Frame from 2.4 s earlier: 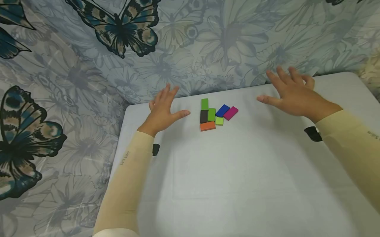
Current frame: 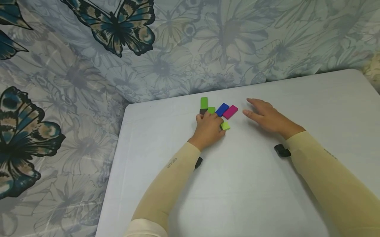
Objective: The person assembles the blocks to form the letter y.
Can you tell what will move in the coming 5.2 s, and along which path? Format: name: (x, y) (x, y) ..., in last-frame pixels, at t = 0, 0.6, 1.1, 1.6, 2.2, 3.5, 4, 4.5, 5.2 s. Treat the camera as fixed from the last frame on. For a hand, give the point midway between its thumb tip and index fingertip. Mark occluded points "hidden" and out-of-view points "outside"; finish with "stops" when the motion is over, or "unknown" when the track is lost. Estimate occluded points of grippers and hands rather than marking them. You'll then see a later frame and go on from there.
small lime square block: (226, 126) (226, 131) (229, 145) (229, 149) (230, 151) (231, 150) (231, 149) (231, 149) (228, 147)
magenta block: (230, 112) (230, 112) (230, 112) (230, 112) (229, 112) (242, 125) (244, 131) (242, 136) (237, 140)
left hand: (228, 126) (229, 134) (233, 146) (232, 152) (234, 153) (233, 152) (233, 152) (233, 151) (230, 150)

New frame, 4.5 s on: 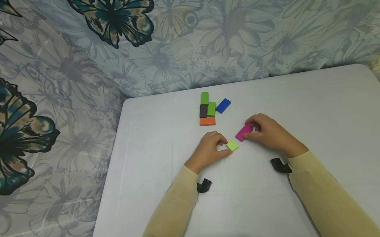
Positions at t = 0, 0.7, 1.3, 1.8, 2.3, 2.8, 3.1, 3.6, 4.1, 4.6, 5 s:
small lime square block: (232, 146) (229, 144) stops
magenta block: (243, 133) (239, 137) (235, 135) stops
right hand: (251, 130) (247, 134) (243, 135) (242, 134) (243, 134) (242, 134) (242, 134) (242, 134) (248, 120) (245, 101) (235, 100)

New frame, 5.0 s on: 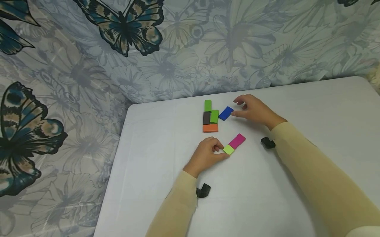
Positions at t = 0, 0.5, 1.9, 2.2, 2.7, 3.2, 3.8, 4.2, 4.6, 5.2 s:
blue block: (226, 113) (226, 112) (246, 120) (250, 124) (251, 127) (249, 130) stops
right hand: (238, 108) (230, 113) (249, 121) (255, 123) (259, 126) (255, 130) stops

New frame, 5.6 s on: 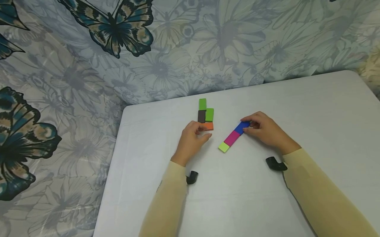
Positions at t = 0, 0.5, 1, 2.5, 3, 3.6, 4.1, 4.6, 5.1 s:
orange block: (207, 126) (206, 127) (208, 130) (213, 156) (216, 157) stops
left hand: (214, 133) (210, 128) (211, 132) (217, 159) (221, 162) (220, 161) (215, 162) (217, 163) (220, 163)

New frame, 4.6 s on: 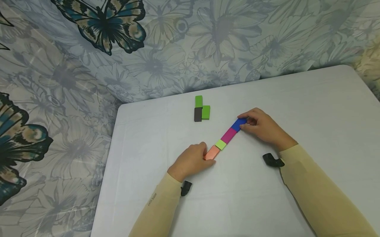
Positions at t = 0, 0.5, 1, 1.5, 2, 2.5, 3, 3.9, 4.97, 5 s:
dark brown block: (198, 115) (198, 115) (198, 115) (198, 115) (198, 115) (198, 114) (197, 113) (196, 128) (199, 160) (199, 160)
left hand: (214, 161) (217, 161) (218, 152) (205, 125) (203, 115) (204, 114) (201, 115) (200, 129) (200, 163) (200, 164)

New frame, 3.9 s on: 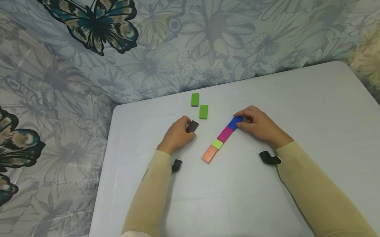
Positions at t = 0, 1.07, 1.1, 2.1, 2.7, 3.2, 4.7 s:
dark brown block: (192, 127) (195, 160) (195, 160) (202, 165) (203, 162) (204, 157) (202, 160)
left hand: (196, 128) (197, 163) (197, 164) (206, 169) (208, 164) (208, 160) (209, 112)

